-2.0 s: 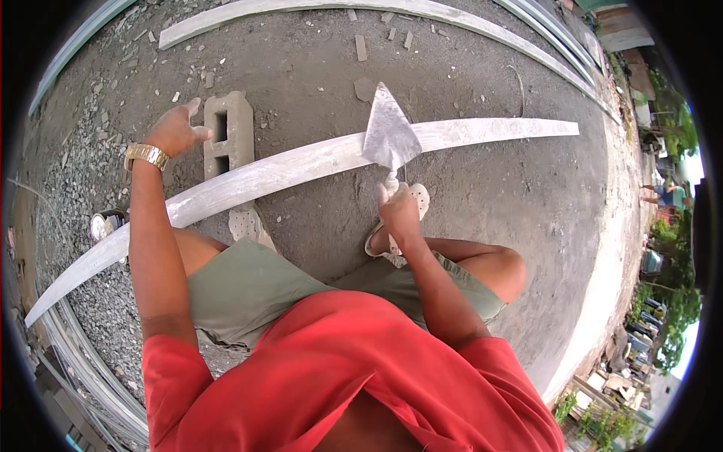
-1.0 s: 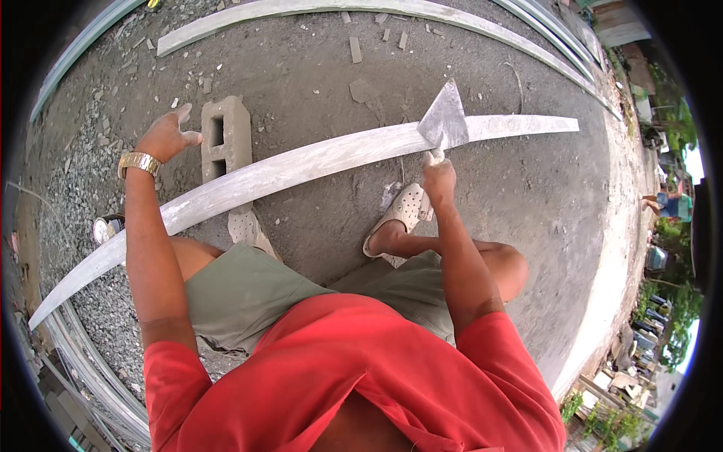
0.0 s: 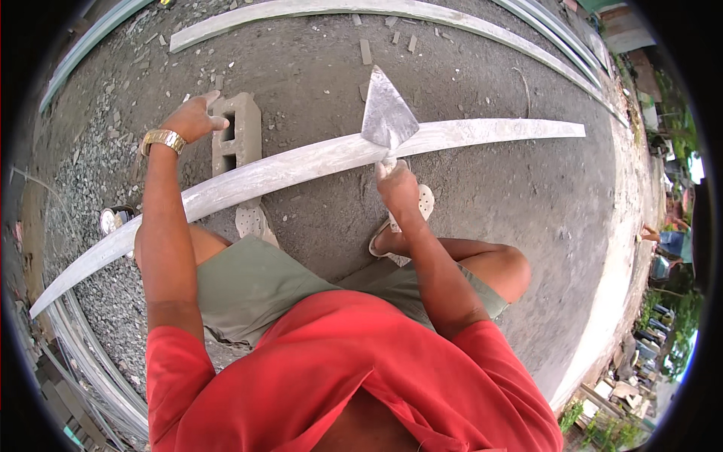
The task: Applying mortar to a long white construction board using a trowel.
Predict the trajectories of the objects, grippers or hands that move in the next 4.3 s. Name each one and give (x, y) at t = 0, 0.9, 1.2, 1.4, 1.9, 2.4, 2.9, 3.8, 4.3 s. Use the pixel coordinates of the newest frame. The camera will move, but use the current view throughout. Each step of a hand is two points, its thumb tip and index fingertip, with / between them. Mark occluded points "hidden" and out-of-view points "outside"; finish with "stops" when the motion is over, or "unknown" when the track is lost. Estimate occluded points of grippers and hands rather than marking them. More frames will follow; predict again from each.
pointed metal trowel: (389, 120) (485, 134) (507, 141) (453, 142) (472, 148) (522, 144) (472, 141) (484, 144) (461, 133)
long white board: (307, 162) (307, 162) (307, 162) (307, 162) (307, 162) (358, 152) (324, 160) stops
left hand: (225, 125)/(217, 92) (223, 128)/(216, 95) (242, 143)/(236, 109) (260, 157)/(263, 114) (301, 195)/(309, 130) (297, 192)/(302, 149) (259, 204)/(247, 166) (180, 135)/(168, 108) (188, 121)/(176, 91)
right hand: (384, 166)/(399, 171) (473, 155)/(479, 167) (491, 155)/(489, 166) (436, 168)/(441, 180) (446, 170)/(449, 182) (493, 160)/(487, 166) (450, 160)/(451, 166) (454, 160)/(453, 168) (435, 163)/(438, 168)

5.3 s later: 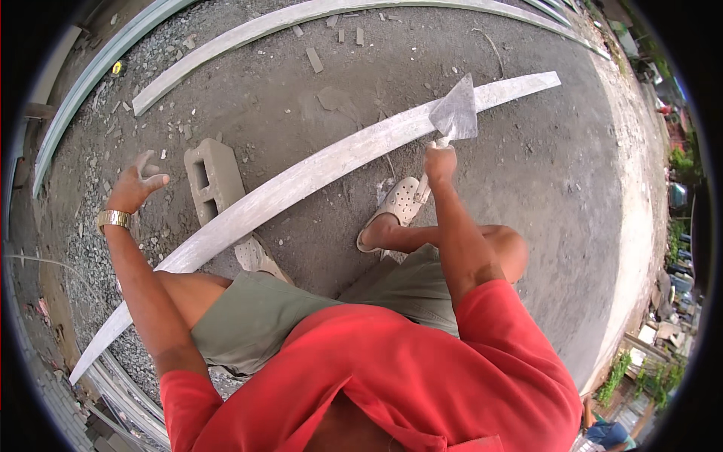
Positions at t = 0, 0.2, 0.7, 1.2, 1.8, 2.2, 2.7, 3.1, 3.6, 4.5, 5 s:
pointed metal trowel: (454, 118) (369, 138) (416, 118) (444, 118) (402, 117) (428, 120) (463, 119) (391, 120) (398, 115) (405, 112) (442, 113)
left hand: (167, 177)/(150, 149) (161, 176)/(144, 151) (165, 170)/(149, 144) (173, 166)/(159, 136) (168, 166)/(151, 137) (165, 170)/(149, 140) (171, 171)/(159, 139) (164, 172)/(149, 144) (164, 173)/(150, 145) (167, 170)/(154, 140) (174, 163)/(161, 130)
right hand: (426, 147)/(428, 154) (363, 180)/(377, 180) (409, 162)/(417, 165) (426, 153)/(430, 159) (391, 166)/(402, 167) (400, 162)/(408, 166) (436, 143)/(440, 149) (392, 163)/(401, 163) (398, 156)/(406, 156) (401, 157)/(411, 158) (415, 146)/(420, 152)

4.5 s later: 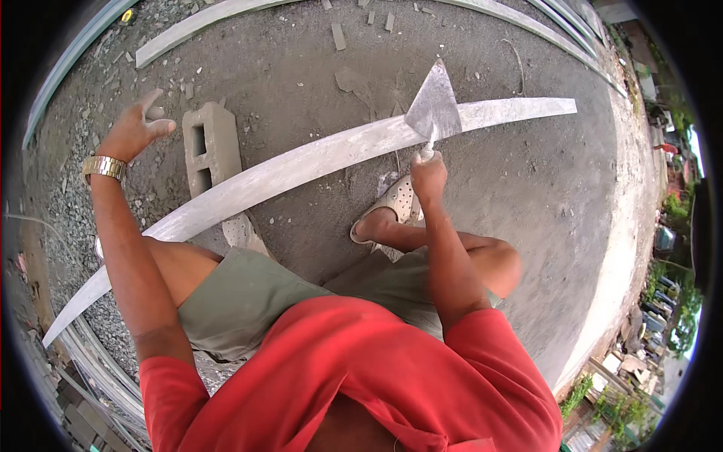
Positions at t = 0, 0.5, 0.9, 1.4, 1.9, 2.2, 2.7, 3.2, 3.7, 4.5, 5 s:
pointed metal trowel: (434, 112) (470, 122) (455, 115) (455, 117) (453, 109) (393, 121) (424, 115) (463, 121) (459, 117) (463, 125) (435, 122)
left hand: (172, 125)/(163, 89) (182, 119)/(173, 80) (183, 120)/(175, 81) (177, 124)/(166, 87) (162, 128)/(155, 90) (163, 133)/(158, 95) (159, 135)/(154, 100) (162, 138)/(153, 100) (172, 130)/(162, 94) (180, 123)/(173, 87) (175, 126)/(166, 90)
right hand: (420, 156)/(428, 159) (435, 148)/(437, 155) (426, 151)/(433, 154) (421, 146)/(427, 151) (430, 149)/(438, 152) (383, 168)/(393, 170) (401, 155)/(410, 158) (430, 153)/(437, 159) (427, 151)/(433, 156) (430, 158)/(437, 162) (412, 167)/(423, 169)

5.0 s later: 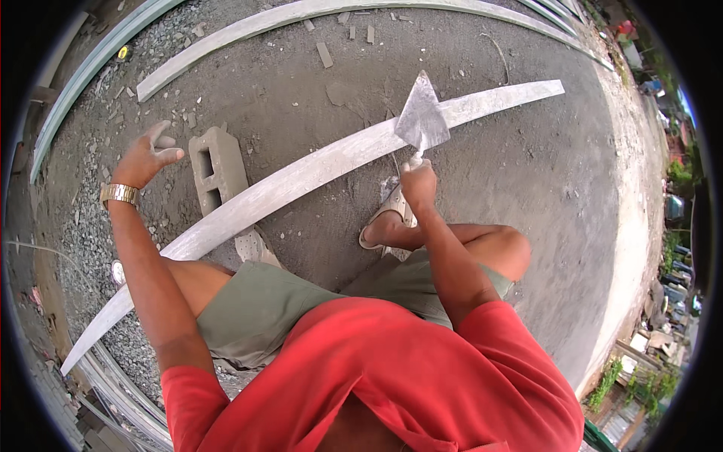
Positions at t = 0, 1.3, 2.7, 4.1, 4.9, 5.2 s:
pointed metal trowel: (421, 121) (430, 124) (453, 122) (335, 157) (435, 131) (457, 102)
long white board: (305, 173) (305, 173) (305, 173) (305, 173) (316, 166) (274, 162)
left hand: (179, 153)/(167, 122) (169, 162)/(157, 133) (163, 170)/(149, 140) (166, 199)/(154, 170) (199, 260)/(194, 238) (222, 218)/(216, 202)
right hand: (406, 167)/(418, 168) (411, 166)/(420, 167) (432, 159)/(441, 162) (361, 200)/(372, 197) (400, 135)/(397, 136) (429, 117)/(426, 117)

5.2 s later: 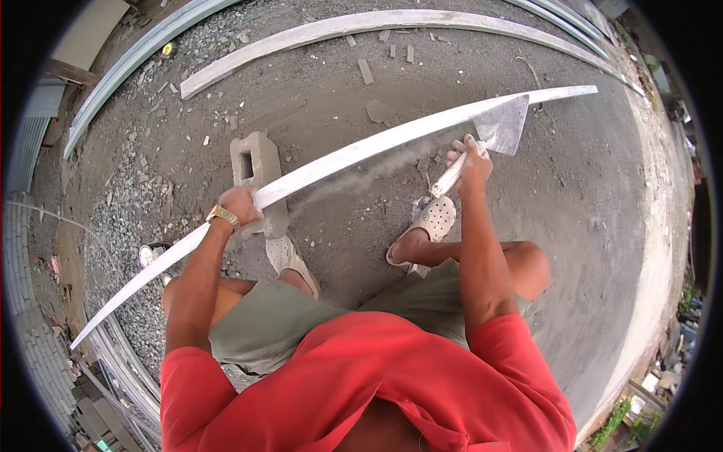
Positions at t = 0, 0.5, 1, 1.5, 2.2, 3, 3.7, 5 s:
pointed metal trowel: (497, 130) (334, 191) (492, 144) (324, 189) (403, 130) (329, 145) (300, 152) (251, 200)
long white board: (316, 169) (311, 165) (257, 197) (250, 200) (263, 195) (256, 198) (249, 200) (270, 190)
left hand: (259, 215)/(255, 200) (240, 221)/(232, 189) (276, 206)/(263, 182) (239, 241)/(216, 210) (191, 247)/(185, 233) (188, 240)/(189, 232) stops
right hand: (469, 142)/(467, 142) (360, 226)/(374, 217) (474, 163)/(478, 171) (344, 229)/(358, 220) (408, 170)/(411, 172) (346, 189)/(357, 180) (326, 191)/(337, 174) (286, 220)/(295, 210)

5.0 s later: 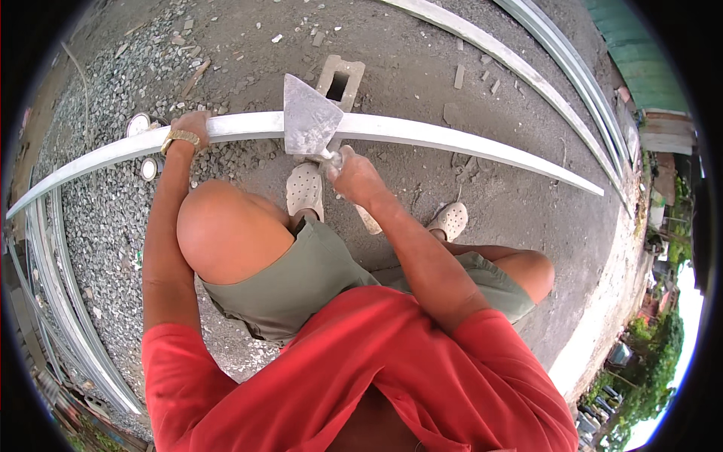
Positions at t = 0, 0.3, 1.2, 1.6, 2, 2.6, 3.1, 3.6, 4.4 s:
pointed metal trowel: (311, 124) (491, 153) (463, 132) (443, 132) (443, 135) (482, 147) (455, 150) (528, 174) (536, 175)
long white board: (322, 124) (337, 125) (337, 125) (289, 122) (299, 126) (349, 130) (344, 123) (378, 128) (367, 126)
left hand: (201, 135)/(207, 122) (193, 135)/(201, 121) (186, 151)/(196, 125) (223, 131)/(221, 110) (296, 135)/(304, 121) (189, 151)/(195, 129) (182, 151)/(191, 126) (184, 144)/(188, 128) (180, 138)/(174, 125)
right hand: (341, 163)/(352, 159) (477, 191)/(484, 189) (465, 173)/(475, 168) (441, 173)/(451, 162) (439, 176)/(447, 163) (472, 189)/(478, 187) (455, 191)/(457, 194) (508, 202)/(509, 207) (514, 200)/(513, 208)

